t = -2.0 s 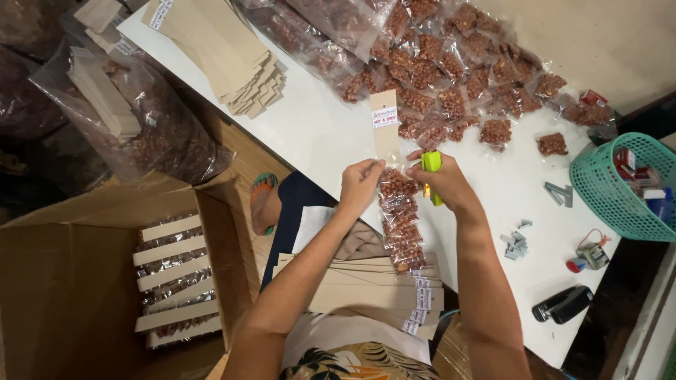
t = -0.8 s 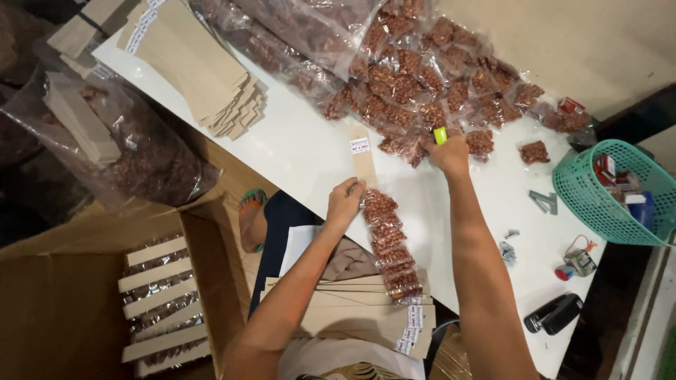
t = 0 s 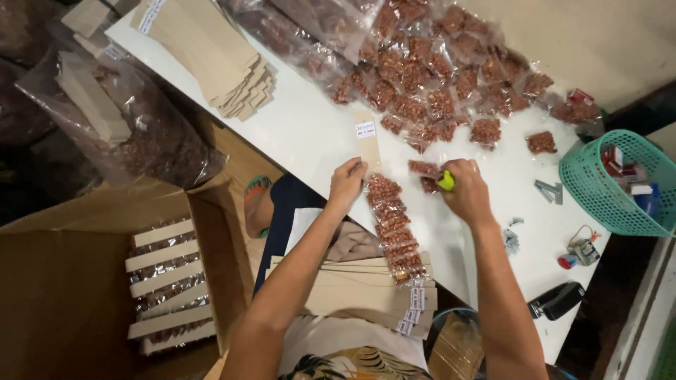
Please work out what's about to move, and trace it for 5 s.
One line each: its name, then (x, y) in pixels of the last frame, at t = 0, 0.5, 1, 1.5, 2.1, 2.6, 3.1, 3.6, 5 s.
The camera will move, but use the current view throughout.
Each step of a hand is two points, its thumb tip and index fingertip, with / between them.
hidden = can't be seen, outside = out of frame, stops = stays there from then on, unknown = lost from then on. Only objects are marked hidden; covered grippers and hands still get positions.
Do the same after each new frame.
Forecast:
lime green stapler: (446, 182) (432, 150) (442, 150) (442, 139) (453, 165) (425, 150) (457, 133) (450, 127) (384, 244)
cardboard strip with peanut packets: (386, 201) (398, 197) (401, 195) (410, 200) (390, 205) (395, 201) (405, 201) (407, 208) (314, 204)
small clear peanut packet: (424, 168) (398, 180) (402, 183) (412, 188) (384, 181) hidden hidden hidden hidden
small clear peanut packet: (431, 185) (431, 185) (431, 185) (431, 187) (431, 189) (392, 169) (410, 174) (414, 180) (282, 193)
left hand: (365, 166)/(362, 162) (386, 168)/(395, 163) (398, 161)/(398, 163) (408, 166)/(412, 168) (371, 157)/(370, 157) (386, 154)/(390, 151) (405, 153)/(409, 153) (416, 163)/(416, 162) (260, 190)/(265, 195)
right hand: (441, 189)/(443, 178) (405, 161)/(414, 152) (420, 146)/(426, 146) (443, 99)/(436, 117) (437, 176)/(446, 173) (398, 152)/(410, 148) (478, 99)/(455, 117) (451, 96)/(450, 117) (377, 253)/(380, 223)

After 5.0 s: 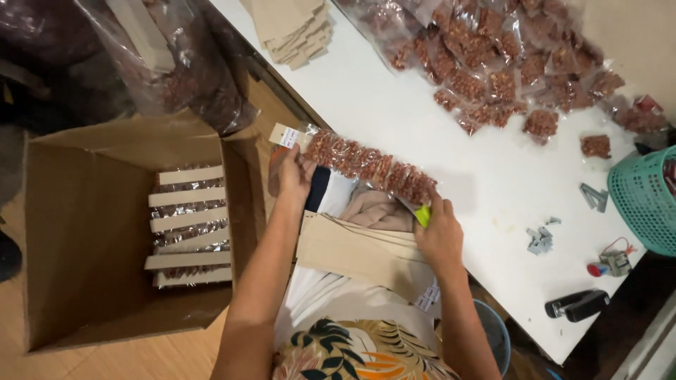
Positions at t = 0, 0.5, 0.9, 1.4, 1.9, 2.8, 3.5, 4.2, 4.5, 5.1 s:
lime green stapler: (424, 215) (397, 211) (376, 210) (433, 216) (437, 220) (531, 40) (446, 123) (502, 160) (502, 158) (524, 159)
cardboard strip with peanut packets: (357, 164) (360, 165) (361, 165) (203, 145) (189, 258) (202, 240) stops
cardboard strip with peanut packets: hidden hidden hidden hidden hidden hidden (300, 67) (444, 12) (492, 42) (508, 54)
small clear peanut packet: (322, 148) (324, 151) (325, 149) (192, 152) hidden hidden hidden hidden hidden hidden
left hand: (298, 142)/(301, 149) (301, 148)/(302, 152) (302, 148)/(303, 154) (151, 158)/(165, 155) (234, 279)/(232, 273) (364, 260)/(372, 242) (314, 145)/(305, 129) (424, 104)/(418, 96) (455, 126)/(449, 115) (463, 155)/(463, 155)
right hand: (414, 223)/(423, 193) (390, 219)/(399, 185) (368, 222)/(378, 181) (412, 217)/(420, 193) (420, 220)/(423, 208) (517, 58)/(558, 5) (448, 135)/(457, 109) (459, 167)/(466, 158) (460, 155)/(471, 151) (505, 146)/(504, 144)

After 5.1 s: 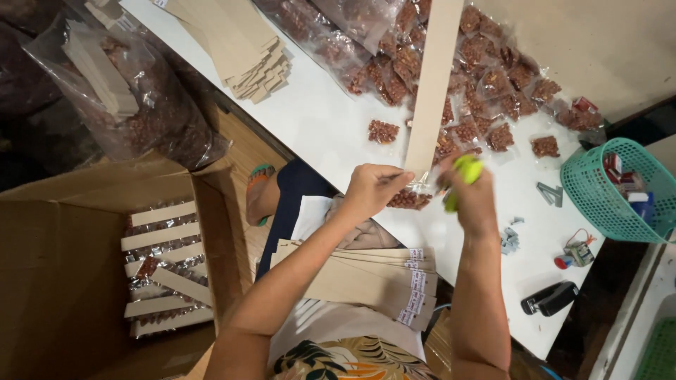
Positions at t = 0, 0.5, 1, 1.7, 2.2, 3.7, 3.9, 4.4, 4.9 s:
lime green stapler: (464, 175) (450, 156) (386, 156) (417, 164) (449, 157) (428, 212) (424, 225) (423, 166) (443, 163)
cardboard strip with peanut packets: (435, 84) (458, 91) (342, 81) (362, 89) (433, 87) (370, 106) (371, 105) (392, 114) (403, 113)
small clear peanut packet: (409, 198) (416, 189) (348, 180) hidden hidden hidden hidden hidden hidden
small clear peanut packet: (382, 132) (382, 132) (382, 132) (379, 188) (394, 190) (375, 198) (375, 198) hidden hidden
small clear peanut packet: hidden hidden hidden hidden hidden (419, 199) (414, 205) (387, 194) (391, 198)
left hand: (411, 176)/(411, 175) (418, 181)/(419, 184) (345, 164)/(343, 154) (362, 170)/(366, 166) (393, 168)/(395, 168) (364, 172)/(365, 166) (365, 172)/(364, 166) (376, 177)/(381, 173) (388, 176)/(390, 177)
right hand: (446, 165)/(445, 162) (472, 125)/(460, 137) (387, 165)/(396, 148) (387, 168)/(393, 161) (464, 125)/(445, 138) (411, 222)/(430, 206) (416, 230)/(423, 215) (399, 173)/(405, 167) (444, 131)/(434, 147)

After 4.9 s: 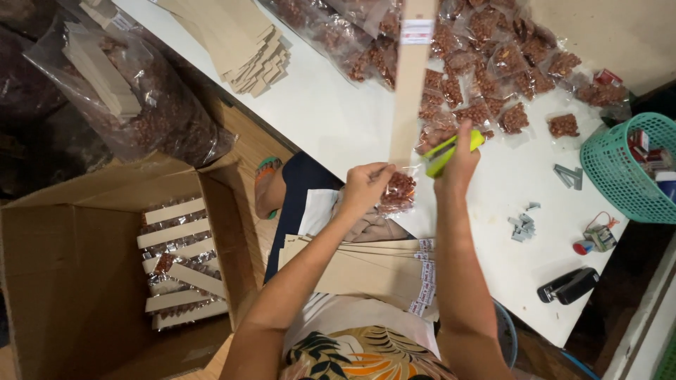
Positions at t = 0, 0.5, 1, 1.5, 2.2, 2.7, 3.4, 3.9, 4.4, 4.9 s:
lime green stapler: (452, 152) (445, 137) (474, 148) (433, 148) (447, 128) (454, 151) (439, 146) (443, 137) (462, 125) (512, 155)
cardboard strip with peanut packets: (408, 100) (430, 104) (387, 121) (395, 116) (427, 119) (389, 136) (403, 132) (429, 129) (410, 142) (400, 145)
small clear peanut packet: hidden hidden (432, 149) (399, 177) (413, 183) (401, 187) hidden hidden hidden hidden
small clear peanut packet: hidden hidden hidden hidden hidden (433, 153) (406, 175) (419, 178) (414, 179) (407, 177)
left hand: (395, 168)/(397, 168) (404, 175)/(406, 172) (384, 164)/(382, 156) (393, 159)/(393, 159) (410, 169)/(412, 168) (386, 162)/(385, 160) (400, 156)/(400, 157) (416, 163)/(418, 162) (406, 157)/(405, 156) (397, 151)/(398, 152)
right hand: (452, 118)/(442, 135) (436, 110)/(430, 125) (452, 150)/(460, 136) (409, 159)/(416, 145) (435, 100)/(431, 117) (449, 156)/(460, 135) (414, 155)/(422, 145) (456, 100)/(439, 114) (448, 130)/(465, 118) (485, 150)/(488, 154)

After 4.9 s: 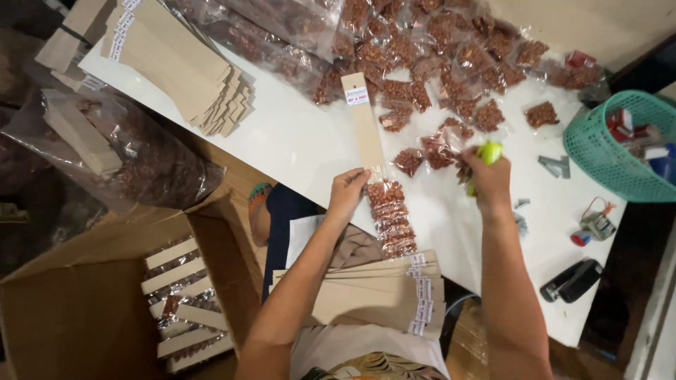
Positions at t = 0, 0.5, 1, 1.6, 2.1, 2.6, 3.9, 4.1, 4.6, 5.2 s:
lime green stapler: (486, 158) (444, 205) (432, 204) (423, 155) (453, 149) (434, 131) (460, 147) (429, 145) (434, 129) (439, 158)
cardboard strip with peanut packets: (373, 164) (371, 162) (373, 162) (390, 158) (406, 159) (405, 159) (405, 173) (408, 173) (385, 183) (386, 180)
small clear peanut packet: (467, 169) (428, 196) (424, 188) (393, 192) (401, 198) (401, 196) hidden hidden hidden hidden
small clear peanut packet: (408, 160) (408, 160) (408, 160) hidden hidden hidden (406, 189) (409, 192) (387, 191) hidden
small clear peanut packet: (437, 154) (425, 190) (425, 190) (425, 190) (425, 190) (425, 190) (425, 190) (425, 190) (425, 190) (382, 206)
left hand: (370, 170)/(372, 170) (368, 172)/(369, 172) (370, 172)/(369, 170) (372, 173)/(381, 168) (395, 175)/(398, 175) (397, 174)/(398, 176) (398, 174)/(400, 174) (401, 177)/(404, 176) (374, 174)/(376, 173) (367, 169)/(369, 162)
right hand: (458, 157)/(463, 160) (434, 217)/(444, 198) (427, 215)/(436, 197) (404, 169)/(406, 157) (459, 116)/(443, 133) (421, 104)/(415, 125) (466, 110)/(450, 130) (434, 103)/(423, 123) (413, 123)/(427, 132) (414, 172)/(421, 170)

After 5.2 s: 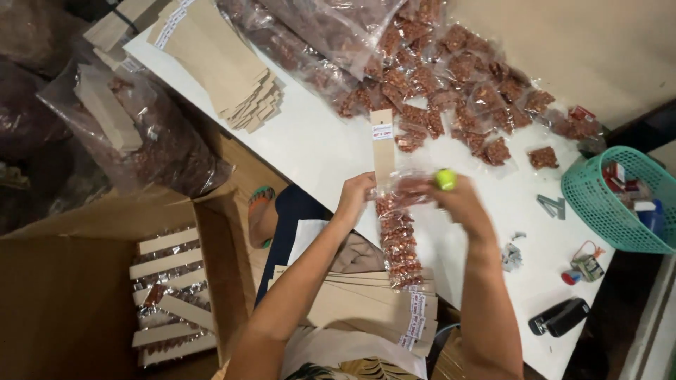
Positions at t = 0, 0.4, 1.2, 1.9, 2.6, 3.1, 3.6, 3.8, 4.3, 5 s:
lime green stapler: (446, 179) (425, 186) (444, 143) (432, 176) (422, 179) (443, 153) (461, 154) (441, 208) (428, 254) (428, 254)
cardboard strip with peanut packets: (390, 196) (396, 195) (408, 200) (387, 211) (396, 210) (408, 212) stops
small clear peanut packet: (410, 191) (397, 198) (409, 200) (386, 201) hidden hidden hidden hidden hidden hidden
small clear peanut packet: hidden hidden hidden (412, 186) (393, 190) (411, 196) (405, 185) stops
left hand: (376, 182)/(379, 176) (386, 176)/(386, 188) (407, 178)/(408, 179) (375, 177)/(375, 174) (387, 170)/(388, 171) (408, 176)/(410, 177) (373, 175)/(364, 150) (220, 176)/(257, 156) (180, 251)/(245, 208) (179, 267)/(260, 217)
right hand: (421, 189)/(427, 188) (405, 195)/(411, 195) (435, 115)/(424, 134) (416, 188)/(437, 182) (397, 191)/(407, 169) (457, 115)/(445, 129) (442, 143)/(446, 152) (426, 205)/(442, 206) (316, 285)/(317, 249) (314, 302)/(322, 257)

